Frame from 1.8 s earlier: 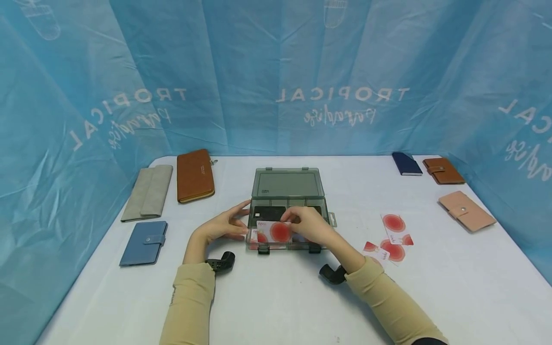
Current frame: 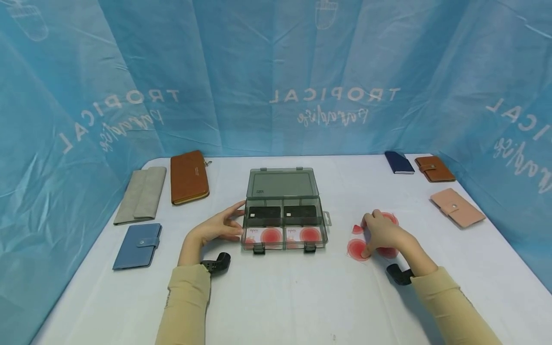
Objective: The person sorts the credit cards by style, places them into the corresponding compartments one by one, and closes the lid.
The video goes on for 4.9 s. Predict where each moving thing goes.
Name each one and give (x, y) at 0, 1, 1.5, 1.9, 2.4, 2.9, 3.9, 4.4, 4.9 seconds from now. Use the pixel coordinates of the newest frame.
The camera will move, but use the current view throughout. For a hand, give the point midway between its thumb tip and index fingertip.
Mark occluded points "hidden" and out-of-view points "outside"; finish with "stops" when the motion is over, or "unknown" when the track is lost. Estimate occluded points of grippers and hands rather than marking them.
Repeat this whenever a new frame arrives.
red and white credit card: (358, 242) (303, 223) (302, 234) stops
red and white credit card: (390, 220) (390, 220) (390, 220) (390, 220) (387, 226) (378, 215) (277, 228) (264, 236) (263, 236)
right hand: (355, 242) (295, 211) (292, 224) (317, 215) (376, 225) (368, 208) (281, 219) (268, 233) (273, 228)

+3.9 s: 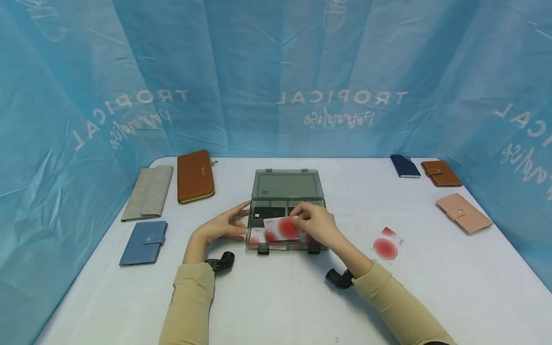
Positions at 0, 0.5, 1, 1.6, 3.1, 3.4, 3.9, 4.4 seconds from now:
red and white credit card: (282, 228) (269, 236) stops
red and white credit card: (387, 244) (387, 244) (387, 244) (385, 244) (309, 231) (308, 236) stops
right hand: (285, 219) (273, 233) (278, 228) (370, 234) (307, 222) (305, 229) (312, 192) (312, 161)

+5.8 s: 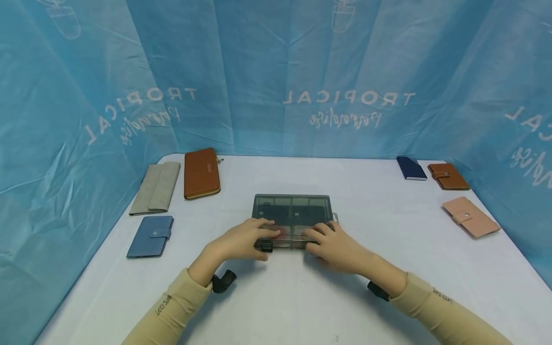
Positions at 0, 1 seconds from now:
right hand: (307, 252) (309, 238)

